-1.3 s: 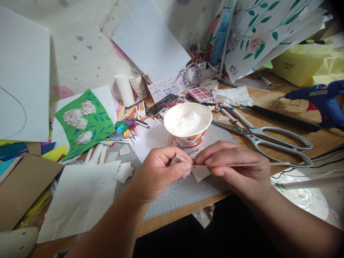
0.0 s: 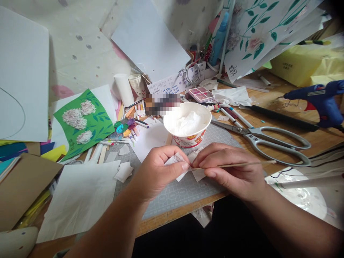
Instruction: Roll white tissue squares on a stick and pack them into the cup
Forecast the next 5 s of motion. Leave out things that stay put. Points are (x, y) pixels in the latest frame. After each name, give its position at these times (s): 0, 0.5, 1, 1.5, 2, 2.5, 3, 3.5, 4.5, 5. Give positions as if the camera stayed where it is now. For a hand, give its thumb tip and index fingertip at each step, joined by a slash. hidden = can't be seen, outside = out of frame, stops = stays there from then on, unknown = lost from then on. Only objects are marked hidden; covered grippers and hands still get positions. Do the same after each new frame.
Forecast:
thin wooden stick: (234, 165) (234, 164) (231, 161) (228, 157) (262, 113) (251, 102) (228, 161) (227, 153) (239, 157) (241, 159)
white tissue square: (178, 166) (179, 167) (184, 162) (185, 158) (168, 138) (158, 121) hidden hidden hidden hidden
white tissue square: hidden hidden hidden hidden (194, 161) (194, 161) (194, 161) (187, 159) (186, 168) (186, 169)
left hand: (188, 164)/(187, 169) (191, 164)/(186, 164) (193, 165)/(186, 167) (178, 155)/(182, 163) (157, 135)/(158, 141) (154, 123)/(156, 127) (161, 136)/(166, 130) (183, 158)/(187, 153) (192, 162)/(188, 167) (192, 163)/(192, 167)
right hand: (203, 173)/(200, 175) (204, 171)/(198, 173) (202, 164)/(196, 166) (200, 162)/(195, 161) (231, 119)/(232, 118) (222, 106)/(218, 112) (208, 164)/(207, 167) (203, 158)/(200, 161) (213, 168)/(211, 162) (214, 168)/(208, 165)

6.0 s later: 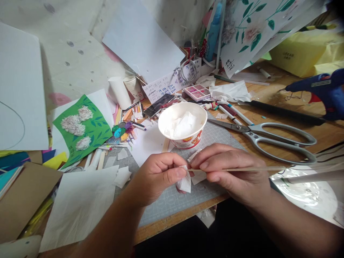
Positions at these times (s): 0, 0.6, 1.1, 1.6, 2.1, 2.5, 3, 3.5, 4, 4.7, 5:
thin wooden stick: (236, 169) (238, 170) (236, 172) (237, 172) (236, 173) (237, 176) (238, 182) (236, 183) (239, 187) (233, 188) (235, 183)
white tissue square: (184, 179) (183, 181) (182, 181) (183, 182) (182, 182) (183, 183) (185, 182) (185, 178) (188, 166) (185, 165) (185, 163)
left hand: (189, 171)/(187, 179) (188, 172)/(188, 179) (190, 173)/(189, 182) (190, 173)/(188, 182) (189, 173)/(188, 182) (190, 174)/(187, 182) (194, 175)/(186, 179) (195, 176)/(180, 169) (188, 171)/(183, 183) (184, 165)/(183, 173) (187, 167)/(183, 171)
right hand: (208, 178)/(200, 176) (205, 180)/(199, 179) (206, 180)/(199, 178) (204, 181)/(199, 179) (204, 183)/(198, 182) (203, 182)/(197, 180) (204, 187)/(195, 183) (202, 186)/(195, 184) (203, 180)/(196, 180) (200, 179)/(192, 180) (203, 177)/(193, 178)

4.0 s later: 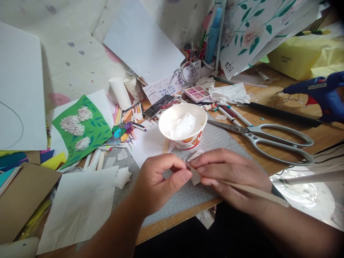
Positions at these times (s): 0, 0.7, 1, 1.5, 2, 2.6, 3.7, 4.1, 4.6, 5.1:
thin wooden stick: (239, 187) (233, 188) (235, 183) (243, 156) (235, 151) (237, 169) (243, 180) stops
white tissue square: (188, 167) (184, 166) (185, 164) (191, 151) (190, 154) (184, 173) (185, 178) (184, 177) (179, 176) (182, 169)
white tissue square: hidden hidden hidden (178, 155) (172, 127) hidden hidden hidden hidden hidden
left hand: (188, 171)/(184, 183) (184, 166)/(184, 174) (188, 168)/(184, 172) (173, 155)/(170, 162) (167, 141)/(168, 130) (194, 167)/(186, 161) (192, 163)/(190, 172) (192, 164)/(190, 172) (188, 170)/(187, 171) (191, 170)/(187, 169)
right hand: (204, 180)/(197, 180) (201, 179)/(193, 180) (203, 177)/(194, 178) (211, 153)/(209, 149) (206, 150)/(204, 148) (205, 171)/(200, 172) (208, 181)/(201, 177) stops

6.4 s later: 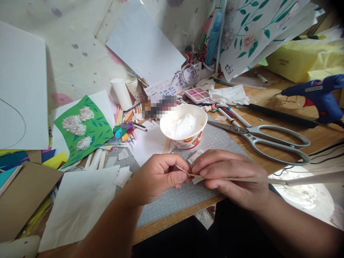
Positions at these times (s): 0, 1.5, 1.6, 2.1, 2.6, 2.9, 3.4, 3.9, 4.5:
thin wooden stick: (238, 179) (232, 175) (231, 177) (240, 151) (233, 148) (237, 161) (241, 167) (237, 168) (237, 168)
white tissue square: (183, 171) (184, 154) (184, 154) (189, 148) (187, 147) (183, 162) (182, 166) (182, 168) (183, 169)
white tissue square: hidden hidden hidden (174, 148) (172, 127) hidden hidden hidden hidden
left hand: (191, 175)/(187, 179) (187, 159)/(185, 172) (188, 160)/(184, 171) (170, 151)/(169, 159) (170, 140)/(166, 128) (185, 161)/(180, 148) (191, 165)/(189, 171) (192, 167)/(189, 174) (193, 168)/(189, 175)
right hand: (207, 187)/(199, 183) (200, 171)/(194, 172) (199, 171)/(193, 171) (211, 150)/(210, 147) (209, 150)/(209, 148) (209, 166)/(207, 164) (211, 176)/(207, 172) (208, 175)/(204, 176) (207, 175)/(204, 174)

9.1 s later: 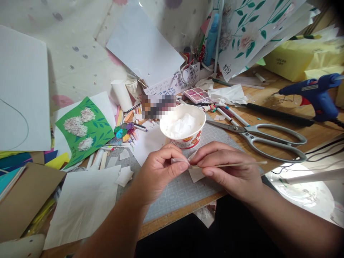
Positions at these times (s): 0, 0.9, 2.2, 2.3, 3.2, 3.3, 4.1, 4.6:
thin wooden stick: (228, 165) (225, 159) (246, 123) (231, 137) (213, 178) (218, 169) (221, 150) (224, 149)
white tissue square: (180, 162) (185, 165) (161, 133) hidden hidden hidden hidden hidden
white tissue square: (197, 173) (197, 173) (197, 173) (197, 173) (190, 173) (190, 170) (191, 163) (193, 162)
left hand: (191, 163)/(188, 170) (196, 170)/(189, 165) (157, 130)/(159, 135) (163, 128)/(166, 131) (183, 164)/(189, 172) (186, 165)/(190, 170) (193, 164)/(187, 169) (192, 164)/(191, 166)
right hand: (200, 170)/(198, 173) (199, 164)/(195, 166) (216, 125)/(215, 131) (210, 139)/(211, 145) (198, 184)/(197, 187) (200, 177)/(197, 179) (206, 156)/(203, 156) (209, 156)/(206, 153)

